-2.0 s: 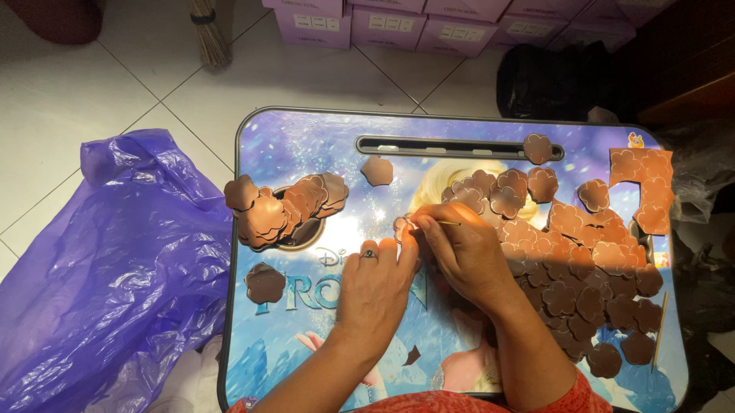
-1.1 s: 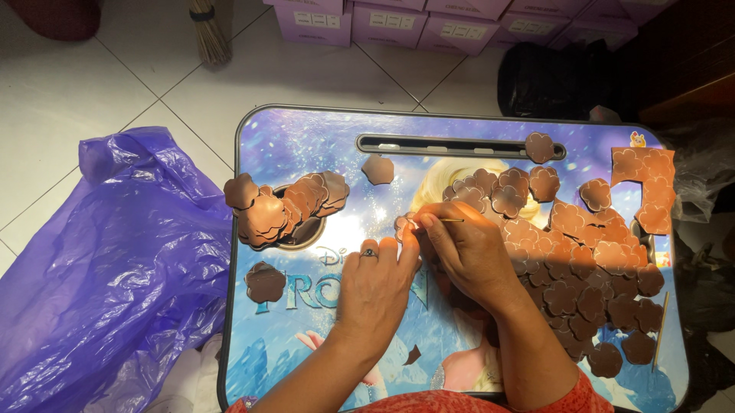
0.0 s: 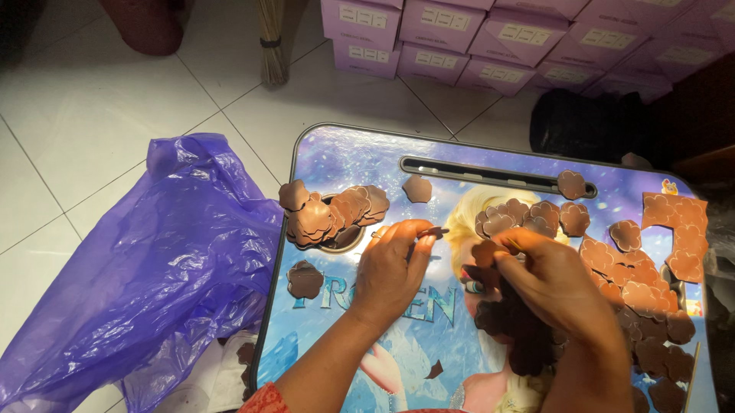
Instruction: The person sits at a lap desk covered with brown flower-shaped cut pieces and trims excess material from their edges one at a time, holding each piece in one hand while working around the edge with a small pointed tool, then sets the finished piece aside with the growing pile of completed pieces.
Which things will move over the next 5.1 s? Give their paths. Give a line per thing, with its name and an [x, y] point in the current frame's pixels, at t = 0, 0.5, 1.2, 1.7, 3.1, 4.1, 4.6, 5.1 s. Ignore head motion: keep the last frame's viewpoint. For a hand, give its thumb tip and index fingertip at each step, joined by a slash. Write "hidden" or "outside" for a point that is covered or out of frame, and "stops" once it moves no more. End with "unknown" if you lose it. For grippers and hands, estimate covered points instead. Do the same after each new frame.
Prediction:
thin pointed stick tool: [505, 257] [452, 265] [455, 261] [494, 243] [468, 243] [465, 245] [473, 248] [472, 248]
small brown flower template: [434, 233] [455, 247] [456, 240] [458, 237] [430, 249] stops
brown flower-shaped piece: hidden hidden hidden [422, 238] [429, 251] stops
left hand: [430, 240]/[427, 229] [419, 248]/[410, 224] [346, 233]/[342, 229] [413, 245]/[405, 215] [416, 260]/[415, 242] [420, 252]/[411, 243] stops
right hand: [493, 255]/[493, 247] [462, 254]/[462, 250] [471, 243]/[468, 244] [474, 241]/[472, 235] [444, 245]/[443, 231] [441, 244]/[440, 229] [448, 253]/[451, 240] [447, 253]/[448, 241]

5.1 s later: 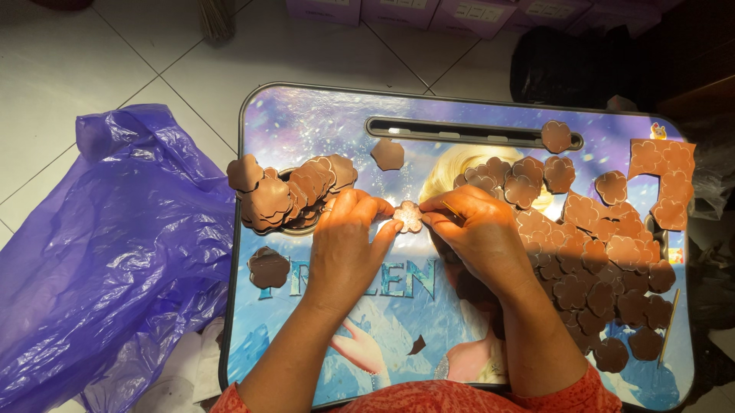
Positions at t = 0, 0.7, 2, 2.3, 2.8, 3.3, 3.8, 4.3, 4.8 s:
thin pointed stick tool: [452, 211] [452, 208] [450, 210] [450, 209] [451, 211] [462, 204] [445, 226] [443, 219] [438, 218]
left hand: [397, 224]/[386, 212] [395, 236]/[406, 211] [398, 236]/[401, 213] [403, 232]/[399, 213] [402, 229]/[389, 206] [397, 250]/[405, 212] [426, 261]/[406, 238] [417, 260]/[412, 220] [409, 263]/[409, 216]
right hand: [427, 218]/[427, 205] [429, 218]/[431, 205] [427, 217]/[426, 204] [425, 215]/[426, 202] [425, 217]/[426, 204] [448, 203]/[444, 199] [429, 219]/[428, 215] [422, 214]/[422, 215] [416, 212]/[415, 210]

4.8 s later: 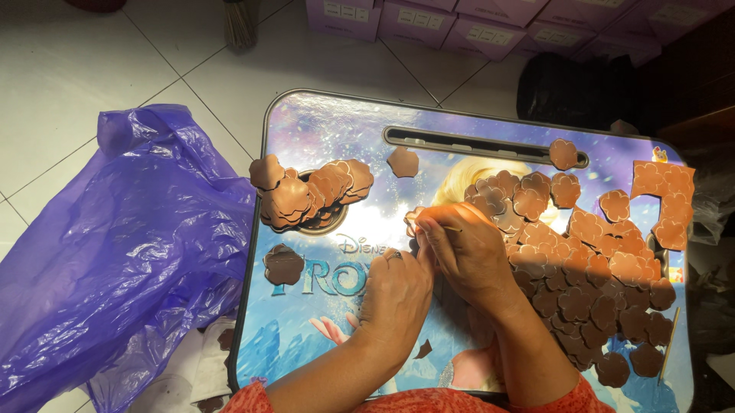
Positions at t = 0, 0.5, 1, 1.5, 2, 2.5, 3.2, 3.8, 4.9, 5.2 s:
thin pointed stick tool: [446, 227] [450, 223] [456, 219] [460, 216] [462, 214] [459, 219] [462, 219] [463, 221] [459, 226] [452, 231]
left hand: [414, 272]/[415, 226] [413, 271]/[416, 228] [434, 270]/[417, 229] [431, 268]/[418, 232] [429, 269]/[416, 221] [428, 268]/[415, 221] [429, 265]/[419, 215] [423, 261]/[420, 214] [421, 235]/[421, 219] [418, 234]/[416, 222]
right hand: [425, 220]/[423, 219] [429, 216]/[427, 216] [436, 212]/[431, 216] [443, 208]/[439, 210] [449, 207]/[443, 211] [443, 215]/[442, 215] [449, 215]/[447, 215] [449, 215]/[449, 217] [444, 224]/[444, 222] [432, 229]/[434, 226]

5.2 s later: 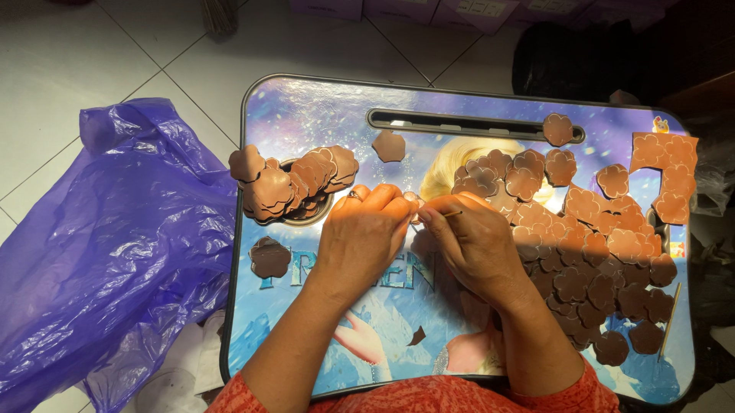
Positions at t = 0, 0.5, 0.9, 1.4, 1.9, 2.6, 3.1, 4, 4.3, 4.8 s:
thin pointed stick tool: [446, 215] [446, 217] [444, 217] [445, 217] [450, 215] [443, 219] [439, 225] [512, 191] [465, 197] [450, 199]
small brown flower template: [411, 206] [411, 207] [411, 207] [411, 207] [412, 207] [411, 207] [413, 206] [413, 215] [389, 208] [379, 192]
brown flower-shaped piece: [412, 209] [411, 209] [411, 209] [412, 209] [413, 210] [410, 209] [412, 208] [415, 219] [408, 224] [404, 221]
left hand: [411, 220]/[409, 207] [408, 216]/[411, 207] [408, 217]/[410, 207] [408, 219]/[411, 209] [408, 219]/[412, 210] [412, 263]/[399, 248] [411, 271]/[402, 256] [420, 223]/[405, 195] [402, 205]/[388, 202] [373, 180]/[365, 177]
right hand: [425, 214]/[427, 211] [423, 214]/[424, 210] [423, 215]/[424, 210] [424, 217]/[427, 211] [431, 214]/[433, 211] [420, 214]/[420, 212] [418, 222]/[417, 217] [491, 182]/[468, 184] [458, 198]/[446, 190] [413, 233]/[423, 197]

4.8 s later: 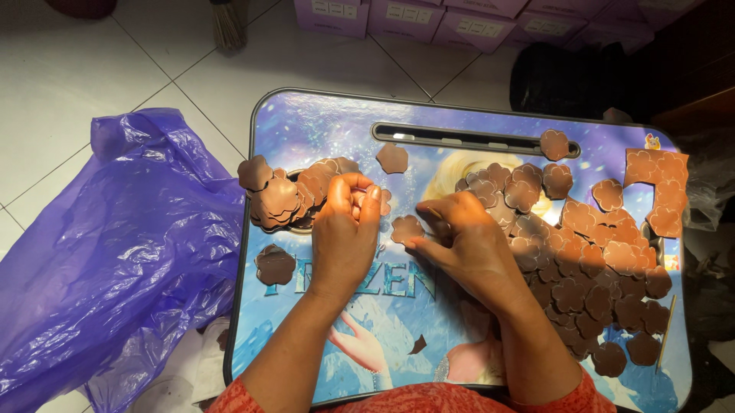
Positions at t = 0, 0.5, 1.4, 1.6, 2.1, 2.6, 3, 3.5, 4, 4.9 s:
thin pointed stick tool: [450, 210] [436, 212] hidden hidden [444, 212] [456, 208] [459, 206] [480, 193] [489, 194] [479, 212]
small brown flower template: [381, 202] [387, 200] [258, 203] [337, 238] [410, 232] [419, 223] [419, 222] [438, 205] [441, 204] [428, 225]
brown flower-shaped piece: [405, 231] [408, 231] [311, 288] [304, 293] [284, 306] stops
brown flower-shaped piece: hidden hidden hidden hidden hidden [362, 180] [344, 157] [395, 195] [402, 215] [419, 234]
left hand: [375, 191]/[368, 187] [381, 190]/[376, 182] [242, 200]/[237, 181] [322, 236]/[319, 225] [354, 199]/[342, 139] [372, 205]/[363, 146] [357, 183]/[339, 125] [375, 194]/[400, 191] [394, 232]/[388, 202] [417, 251]/[405, 225]
right hand: [413, 243]/[423, 208] [415, 240]/[423, 201] [333, 279]/[330, 247] [352, 258]/[345, 225] [418, 222]/[412, 220] [429, 217]/[423, 214] [431, 212]/[426, 211] [452, 195]/[447, 194] [459, 194]/[452, 190] [446, 219]/[447, 216]

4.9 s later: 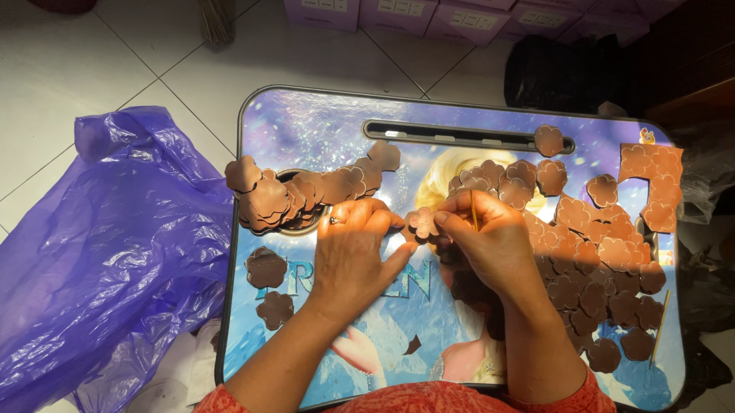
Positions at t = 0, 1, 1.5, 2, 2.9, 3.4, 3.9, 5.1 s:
thin pointed stick tool: [473, 209] [449, 213] [443, 216] [476, 212] [446, 223] [488, 221] [444, 236] [447, 235]
left hand: [412, 249]/[399, 223] [396, 240]/[392, 225] [390, 230]/[388, 223] [404, 232]/[389, 233] [402, 232]/[386, 231] [401, 261]/[412, 237] [408, 271]/[414, 239] [412, 271]/[416, 244]
right hand: [440, 216]/[442, 213] [426, 221]/[433, 215] [425, 221]/[434, 213] [446, 216]/[443, 212] [423, 237]/[430, 215] [495, 189]/[468, 196] [427, 233]/[430, 229] [429, 234]/[431, 229]

